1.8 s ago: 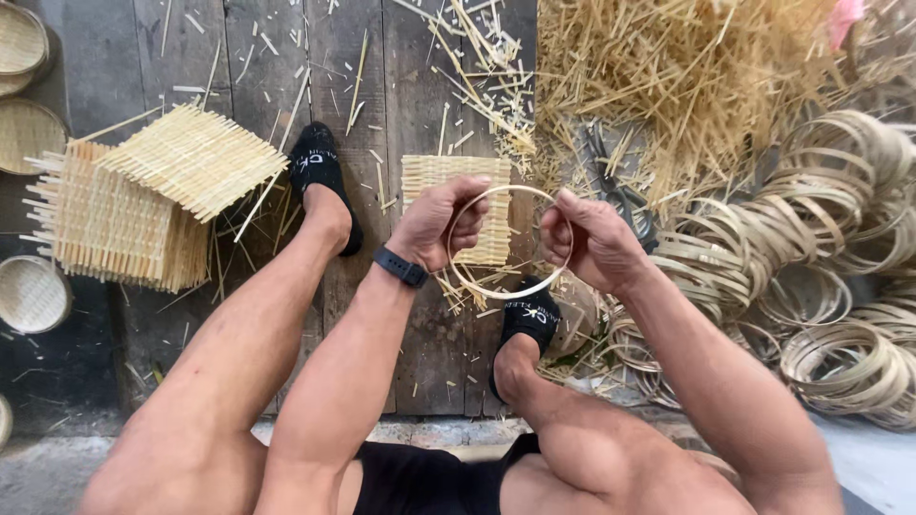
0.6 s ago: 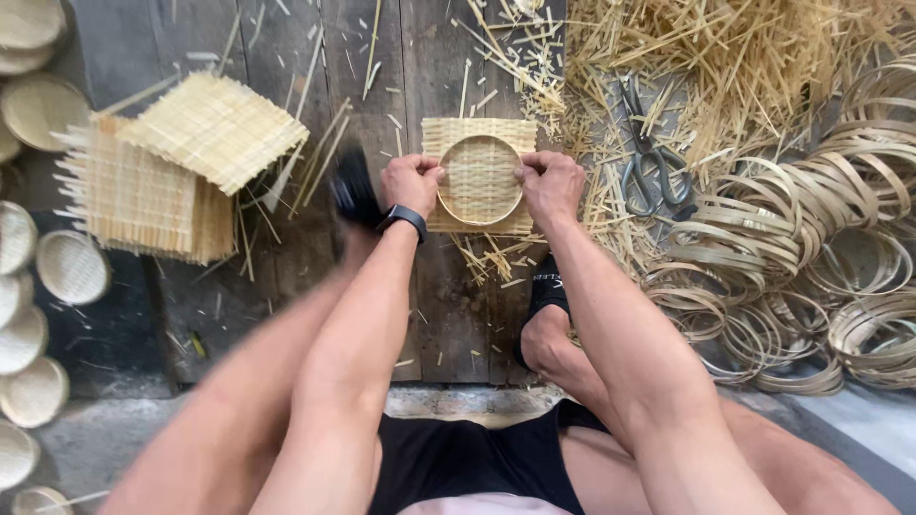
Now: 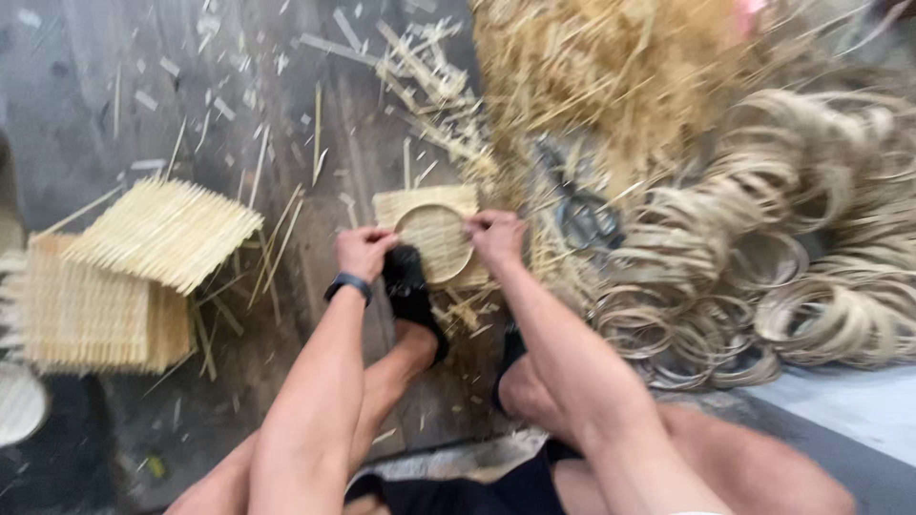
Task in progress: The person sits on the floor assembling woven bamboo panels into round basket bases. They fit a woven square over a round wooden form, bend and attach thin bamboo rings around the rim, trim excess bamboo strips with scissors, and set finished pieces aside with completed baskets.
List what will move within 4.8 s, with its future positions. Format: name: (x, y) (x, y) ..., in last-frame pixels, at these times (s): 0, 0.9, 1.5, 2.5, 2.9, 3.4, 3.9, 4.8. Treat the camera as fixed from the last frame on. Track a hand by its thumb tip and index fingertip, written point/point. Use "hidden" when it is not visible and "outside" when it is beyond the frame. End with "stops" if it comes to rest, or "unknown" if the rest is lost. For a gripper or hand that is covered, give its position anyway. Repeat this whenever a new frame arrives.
thin bamboo ring: (432, 242) (443, 245) (443, 247) (439, 243) (440, 221) (443, 234) (468, 230) (466, 214)
woven bamboo panel: (429, 235) (449, 236) (449, 237) (444, 232) (451, 219) (456, 226) (480, 217) (459, 209)
round wooden form with handle: hidden hidden hidden hidden (440, 235) (442, 237) (468, 231) (470, 214)
large metal scissors: (577, 207) (577, 207) (577, 207) (577, 207) (577, 207) (571, 193) (575, 232) (537, 208)
left hand: (397, 233)/(391, 226) (438, 205)/(440, 193) (438, 202)/(439, 195) (429, 194)/(425, 208) (439, 223)/(431, 203) (449, 261)/(427, 228) (478, 257)/(484, 217) (481, 239)/(474, 189)
right hand: (468, 222)/(467, 214) (436, 268)/(434, 291) (436, 275)/(436, 283) (453, 209)/(458, 217) (585, 179)/(587, 185) (566, 230)/(588, 203) (555, 255)/(566, 253) (550, 215)/(567, 210)

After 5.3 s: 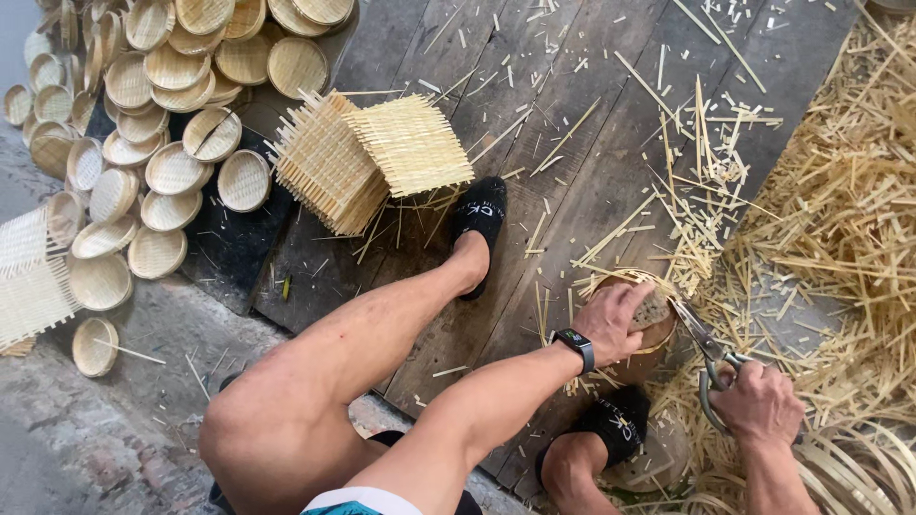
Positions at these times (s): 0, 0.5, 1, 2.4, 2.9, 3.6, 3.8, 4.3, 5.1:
thin bamboo ring: (633, 315) (634, 317) (628, 307) (627, 325) (620, 320) (621, 323) (623, 320) (626, 335) (620, 355)
woven bamboo panel: (633, 312) (634, 314) (628, 305) (627, 322) (622, 318) (621, 323) (623, 320) (626, 335) (620, 355)
round wooden form with handle: (640, 315) (641, 316) (637, 309) (631, 332) (623, 325) (624, 330) (623, 325) (628, 338) (617, 362)
large metal scissors: (713, 352) (709, 347) (705, 369) (689, 362) (696, 371) (689, 371) (696, 372) (691, 365) (754, 381)
left hand: (636, 334)/(652, 282) (635, 339)/(662, 291) (638, 331)/(664, 286) (622, 355)/(645, 308) (619, 357)/(648, 320) (603, 351)/(644, 323) (613, 356)/(648, 329) (600, 357)/(643, 358) (631, 322)/(629, 317)
right hand: (719, 369)/(747, 382) (701, 367)/(745, 373) (684, 383)/(700, 392) (716, 380)/(729, 386) (696, 381)/(725, 388) (694, 379)/(717, 397) (694, 378)/(727, 388) (692, 385)/(726, 399) (655, 353)/(655, 351)

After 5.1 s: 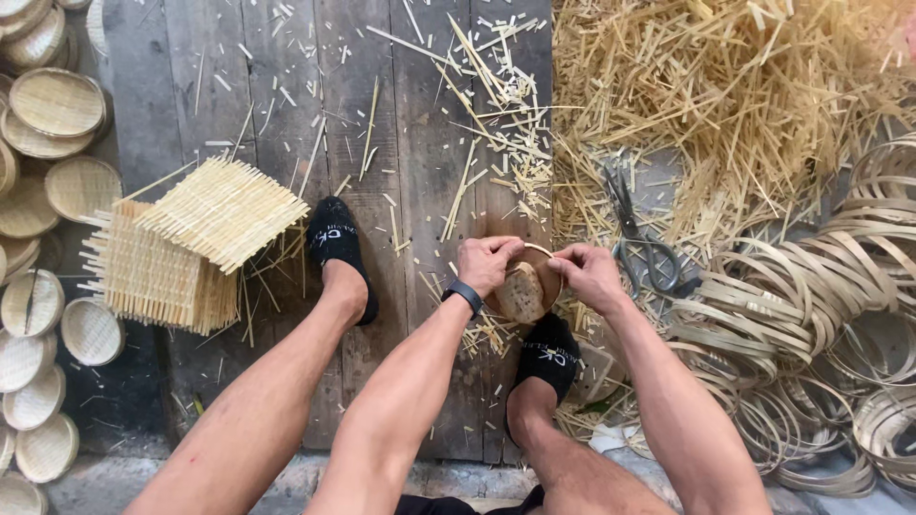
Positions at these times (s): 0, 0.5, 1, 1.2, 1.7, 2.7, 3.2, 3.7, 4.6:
thin bamboo ring: (524, 279) (506, 266) (515, 258) (497, 267) hidden hidden hidden hidden hidden
woven bamboo panel: (524, 279) (506, 266) (515, 258) (497, 267) hidden hidden hidden hidden hidden
round wooden form with handle: (524, 286) (506, 266) (527, 272) (535, 287) (519, 260) (484, 246) hidden hidden hidden
woven bamboo panel: (223, 212) (223, 212) (223, 212) (223, 212) (223, 212) (421, 176) (479, 258) stops
left hand: (517, 245)/(515, 241) (482, 288)/(487, 283) (504, 262)/(505, 246) (480, 243)/(483, 235) (337, 188)/(311, 153) (428, 222)/(426, 205) (478, 304)/(471, 280) (445, 264)/(440, 254) (362, 237)/(347, 227)
right hand: (549, 261)/(550, 259) (536, 276)/(532, 282) (524, 271)/(533, 268) (545, 270)/(534, 270) (535, 276)/(534, 246) (497, 264)/(502, 268) (523, 262)/(531, 251) (524, 265)/(533, 252) (808, 280)/(813, 281)

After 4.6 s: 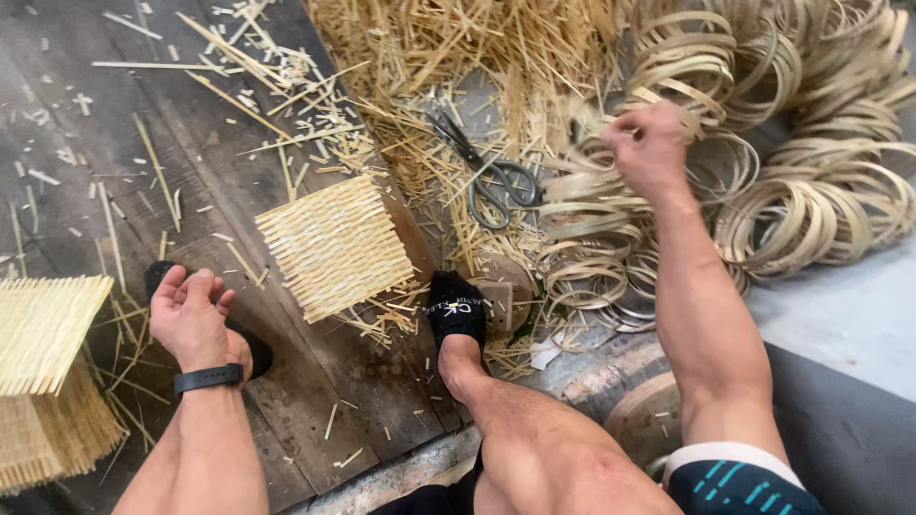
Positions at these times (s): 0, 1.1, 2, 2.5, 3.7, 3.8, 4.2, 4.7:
thin bamboo ring: (608, 150) (424, 282) (416, 347) (378, 279) (350, 230) (348, 229) (347, 226) (353, 223)
small bunch of bamboo rings: (604, 154) (515, 150) stops
left hand: (202, 272)/(181, 270) (351, 194)/(389, 217) (328, 255)/(362, 302) (307, 238)/(309, 259) (303, 240)/(300, 234) (303, 241)/(301, 238) (308, 237)/(303, 235) (308, 229)/(301, 226)
right hand: (615, 126)/(619, 125) (387, 270)/(364, 255) (374, 296)/(367, 280) (390, 214)/(393, 246) (384, 200)/(385, 195) (383, 199)/(383, 195) (377, 196)/(379, 191) (389, 201)/(394, 194)

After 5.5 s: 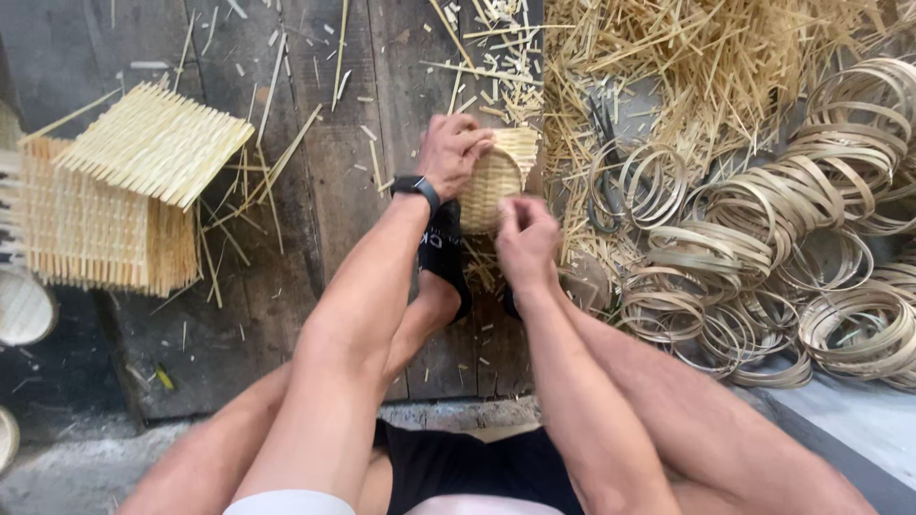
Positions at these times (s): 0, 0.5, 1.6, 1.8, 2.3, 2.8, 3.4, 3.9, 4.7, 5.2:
round wooden form with handle: hidden hidden (465, 181) (482, 181) (491, 185) (491, 185) (491, 190) (494, 196) (491, 191) (493, 188)
large metal scissors: (607, 169) (607, 169) (606, 168) (602, 190) (559, 203) (556, 186) (562, 184) (553, 183) (559, 181) (563, 189)
woven bamboo panel: (491, 179) (484, 189) (473, 167) (494, 168) (496, 173) (499, 173) (497, 186) stops
thin bamboo ring: (487, 189) (483, 193) (462, 177) (482, 177) (489, 182) stops
left hand: (488, 143)/(488, 135) (485, 139)/(479, 147) (485, 195)/(458, 141) (496, 214)/(494, 161) (514, 213)/(479, 169) (509, 211)/(488, 163) (490, 219)/(493, 167) (475, 221)/(510, 186) (501, 217)/(477, 168) (502, 209)/(474, 165)
right hand: (504, 199)/(508, 200) (509, 161)/(518, 182) (597, 206)/(622, 183) (588, 229)/(606, 212) (559, 225)/(589, 208) (580, 189)/(597, 193) (568, 194)/(597, 193) (566, 196)/(594, 190) (571, 197)/(599, 189) (569, 213)/(598, 197)

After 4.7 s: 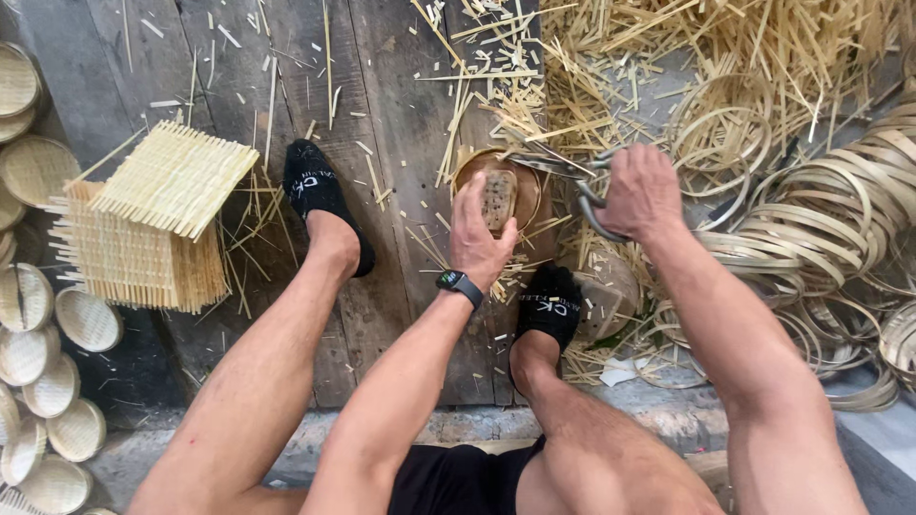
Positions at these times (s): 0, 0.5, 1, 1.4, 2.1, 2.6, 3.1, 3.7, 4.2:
round wooden form with handle: (497, 195) (498, 191) (500, 194) (501, 200) (493, 200) (495, 204) (517, 221) (510, 210) (528, 212)
large metal scissors: (581, 175) (586, 183) (588, 183) (583, 181) (575, 180) (598, 169) (615, 156) stops
woven bamboo panel: (497, 192) (498, 190) (500, 192) (500, 199) (492, 198) (494, 203) (516, 215) (510, 212) (512, 197)
thin bamboo ring: (497, 192) (498, 190) (500, 192) (500, 199) (492, 198) (494, 203) (516, 215) (510, 212) (512, 197)
left hand: (511, 221)/(479, 172) (511, 213)/(475, 169) (506, 218)/(484, 168) (487, 227)/(505, 176) (510, 235)/(521, 200) (506, 236)/(510, 199) (502, 180)/(498, 175) (480, 226)/(489, 230) (493, 205)/(492, 193)
right hand: (598, 190)/(631, 179) (595, 209)/(629, 189) (604, 199)/(632, 184) (598, 199)/(627, 179) (594, 189)/(622, 178) (607, 188)/(637, 186) (542, 198)/(546, 195) (544, 219)/(546, 227) (519, 218)/(541, 208)

